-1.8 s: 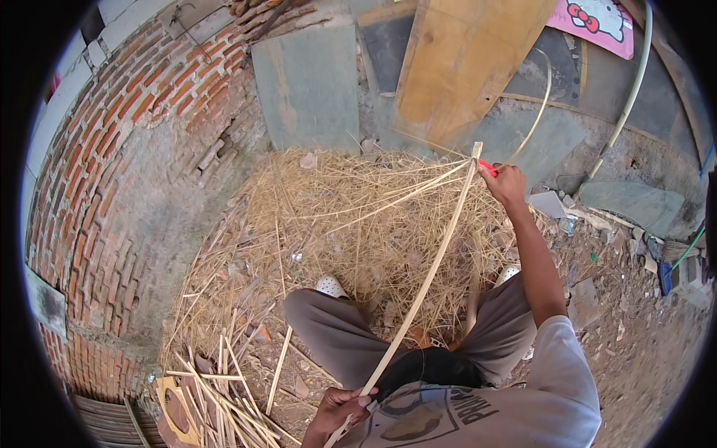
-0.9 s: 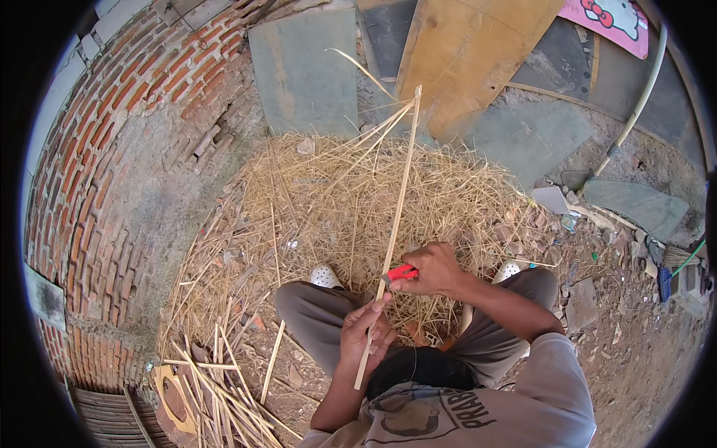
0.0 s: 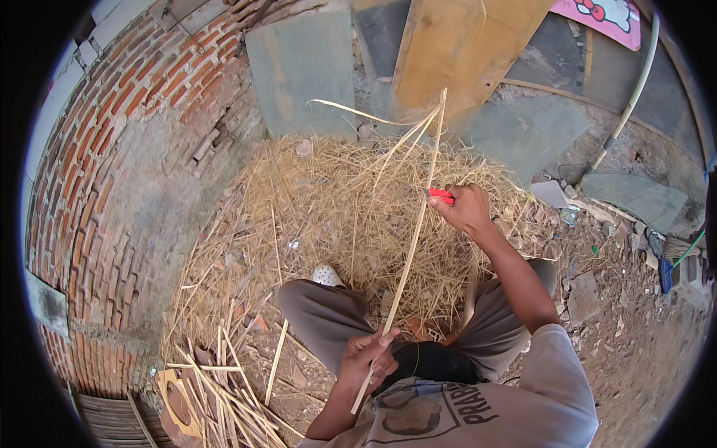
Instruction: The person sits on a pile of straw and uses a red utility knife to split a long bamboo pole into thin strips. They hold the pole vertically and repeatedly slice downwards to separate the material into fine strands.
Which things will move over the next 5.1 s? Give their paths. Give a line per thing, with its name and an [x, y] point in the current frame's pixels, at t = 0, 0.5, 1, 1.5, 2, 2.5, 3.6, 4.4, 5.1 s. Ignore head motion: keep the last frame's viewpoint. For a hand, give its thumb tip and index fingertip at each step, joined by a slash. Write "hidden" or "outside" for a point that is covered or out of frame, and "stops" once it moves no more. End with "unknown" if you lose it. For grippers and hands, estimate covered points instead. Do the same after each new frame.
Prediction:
long bamboo strip: [413, 246] [430, 279] [360, 250] [406, 221] [392, 229] [412, 235] [425, 286] [391, 224] [414, 250]
red utility knife: [441, 195] [508, 155] [418, 230] [421, 230] [411, 249] [432, 218] [486, 163] [409, 249] [441, 196]
left hand: [383, 337]/[395, 328] [355, 389]/[368, 380] [365, 334]/[369, 328] [399, 322]/[403, 316] [394, 314]/[400, 314] [398, 331]/[403, 334] [365, 408]/[370, 397] [386, 313]/[391, 310] [392, 342]/[395, 347]
right hand: [424, 206]/[447, 206] [492, 143]/[504, 169] [408, 240]/[431, 237] [403, 243]/[426, 235] [396, 270]/[426, 251] [413, 235]/[441, 227] [470, 161]/[488, 174] [393, 270]/[424, 255] [420, 210]/[448, 218]

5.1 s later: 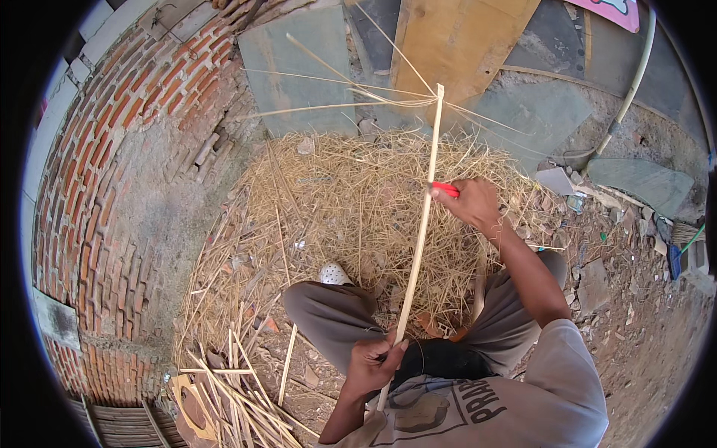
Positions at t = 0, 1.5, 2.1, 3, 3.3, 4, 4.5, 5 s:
long bamboo strip: [420, 246] [419, 250] [417, 274] [390, 191] [357, 228] [415, 237] [422, 247] [381, 206]
red utility knife: [446, 189] [443, 186] [468, 171] [425, 220] [423, 249] [472, 202] [459, 194] [421, 152]
left hand: [401, 341]/[403, 346] [393, 358]/[393, 351] [375, 385]/[374, 384] [398, 248]/[410, 220] [341, 218]/[348, 176] [268, 288]/[268, 276] [318, 342]/[323, 316] [362, 334]/[370, 324]
right hand: [425, 204]/[454, 211] [433, 188]/[459, 197] [453, 166]/[474, 188] [434, 228]/[433, 223] [419, 263]/[424, 258] [474, 236]/[478, 230] [467, 223]/[473, 212] [427, 162]/[419, 145]

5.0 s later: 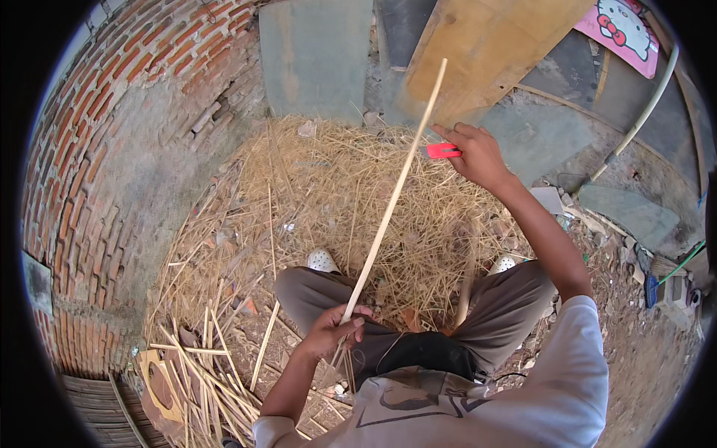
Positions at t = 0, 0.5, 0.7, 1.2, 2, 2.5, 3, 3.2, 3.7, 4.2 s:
long bamboo strip: [395, 196] [401, 183] [411, 183] [411, 190] [418, 203] [440, 229] [402, 186] [406, 184] [413, 188] [415, 200]
red utility knife: [443, 150] [409, 259] [413, 256] [414, 249] [428, 224] [477, 167] [407, 263] [414, 251] stops
left hand: [362, 322]/[370, 312] [404, 283]/[401, 272] [408, 278]/[408, 272] [400, 281]/[407, 289] [406, 298]/[411, 304] [388, 354]/[391, 364] [397, 290]/[404, 299] [407, 287]/[413, 293] [408, 298]/[415, 305] [403, 322]/[410, 328]
right hand: [447, 161]/[441, 143] [400, 272]/[424, 256] [402, 272]/[430, 254] [403, 258]/[431, 244] [412, 240]/[440, 234] [465, 165]/[482, 180] [396, 280]/[423, 262] [404, 268]/[432, 250] [403, 268]/[432, 252] [407, 264]/[434, 249]

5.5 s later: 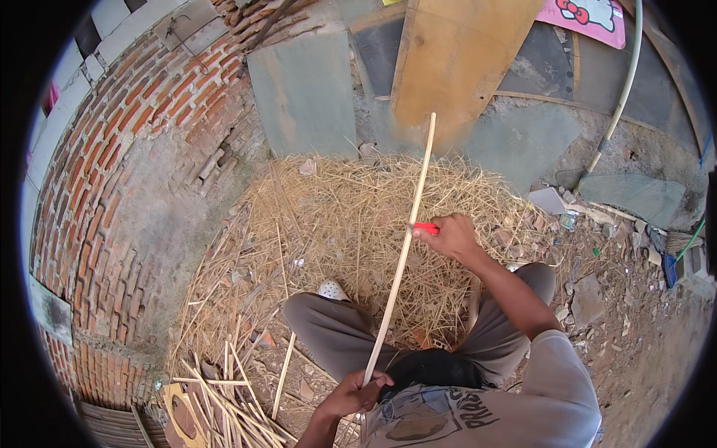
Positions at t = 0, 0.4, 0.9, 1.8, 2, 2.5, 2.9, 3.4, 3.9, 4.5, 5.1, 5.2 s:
long bamboo strip: [402, 260] [406, 281] [392, 257] [388, 222] [405, 237] [405, 243] [396, 245] [398, 251] [391, 259] [392, 232] [392, 246] [393, 249]
red utility knife: [426, 227] [454, 194] [437, 216] [402, 268] [419, 234] [419, 230] [408, 249] [415, 234] [404, 260] [403, 268] [408, 250] [409, 246]
left hand: [381, 379]/[391, 382] [360, 410]/[368, 413] [358, 379]/[370, 382] [384, 324]/[389, 326] [395, 340]/[400, 341] [387, 335]/[380, 339] [379, 339]/[372, 343] [376, 336]/[369, 342] [367, 357]/[362, 359] [383, 341]/[383, 338] [380, 356]/[377, 357] [381, 358]/[379, 358]
right hand: [409, 241]/[434, 241] [438, 196]/[460, 210] [423, 218]/[442, 230] [391, 282]/[420, 264] [401, 258]/[430, 251] [402, 252]/[429, 245] [393, 267]/[422, 260] [399, 251]/[427, 248] [393, 269]/[423, 264] [392, 286]/[422, 267] [395, 264]/[423, 254] [400, 249]/[427, 246]

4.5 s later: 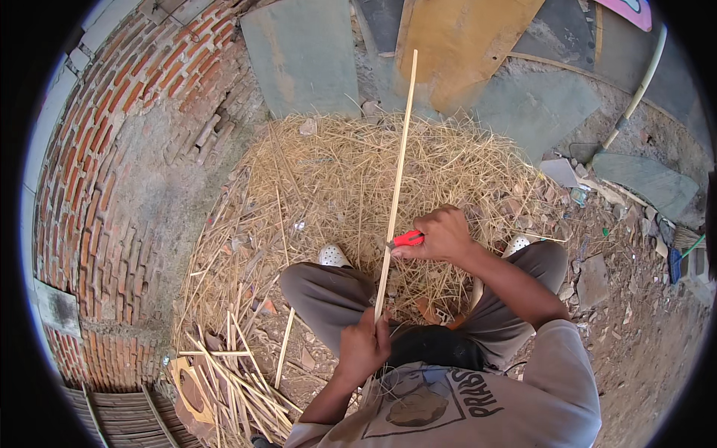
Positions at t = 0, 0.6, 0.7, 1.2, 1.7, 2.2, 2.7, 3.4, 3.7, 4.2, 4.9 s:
long bamboo strip: [397, 198] [397, 213] [397, 217] [413, 231] [396, 205] [400, 214] [405, 231] [417, 261] [382, 245] [387, 182] [382, 181]
red utility knife: [408, 239] [414, 218] [416, 213] [427, 205] [399, 261] [409, 232] [430, 196] [508, 139] [467, 169] [398, 252] [397, 219]
left hand: [384, 319]/[384, 315] [381, 335]/[377, 336] [382, 337]/[380, 336] [382, 347]/[381, 347] [374, 328]/[370, 332] [374, 328]/[369, 333] [371, 342]/[365, 346] [324, 381]/[325, 377] [338, 365]/[342, 369] [379, 314]/[377, 302] [373, 323]/[374, 311]
right hand: [395, 258]/[429, 237] [400, 234]/[431, 223] [406, 217]/[436, 213] [406, 222]/[436, 218] [390, 277]/[423, 257] [400, 238]/[432, 230] [415, 204]/[447, 206] [499, 126]/[516, 152] [450, 164]/[470, 186] [387, 269]/[421, 252] [385, 237]/[422, 221]

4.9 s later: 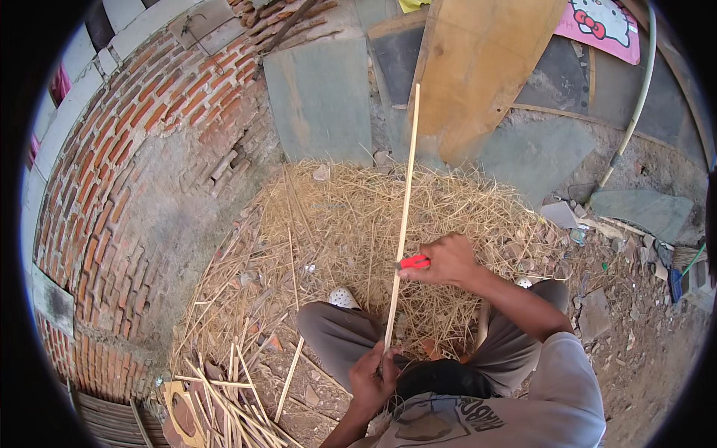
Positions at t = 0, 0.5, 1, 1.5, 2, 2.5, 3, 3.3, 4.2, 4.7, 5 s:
long bamboo strip: [403, 227] [429, 251] [411, 245] [414, 256] [405, 253] [408, 248] [410, 241] [420, 253] [362, 270] [406, 245] [414, 247]
red utility knife: [414, 262] [445, 234] [422, 285] [427, 271] [422, 275] [417, 292] [418, 294] [436, 247] [436, 250] [417, 281] [423, 278]
left hand: [391, 354]/[392, 344] [403, 364]/[405, 349] [399, 362]/[405, 353] [401, 360]/[410, 355] [398, 356]/[407, 352] [386, 356]/[395, 346] [391, 346]/[402, 335] [395, 363]/[406, 355] [355, 369]/[361, 366] [393, 348]/[401, 341] [390, 357]/[397, 348]
right hand: [404, 278]/[437, 264] [427, 255]/[458, 251] [412, 302]/[442, 285] [414, 287]/[444, 279] [411, 284]/[438, 273] [405, 312]/[430, 294] [410, 304]/[438, 288] [425, 257]/[453, 250] [426, 260]/[452, 259] [408, 295]/[435, 281] [411, 292]/[436, 278]

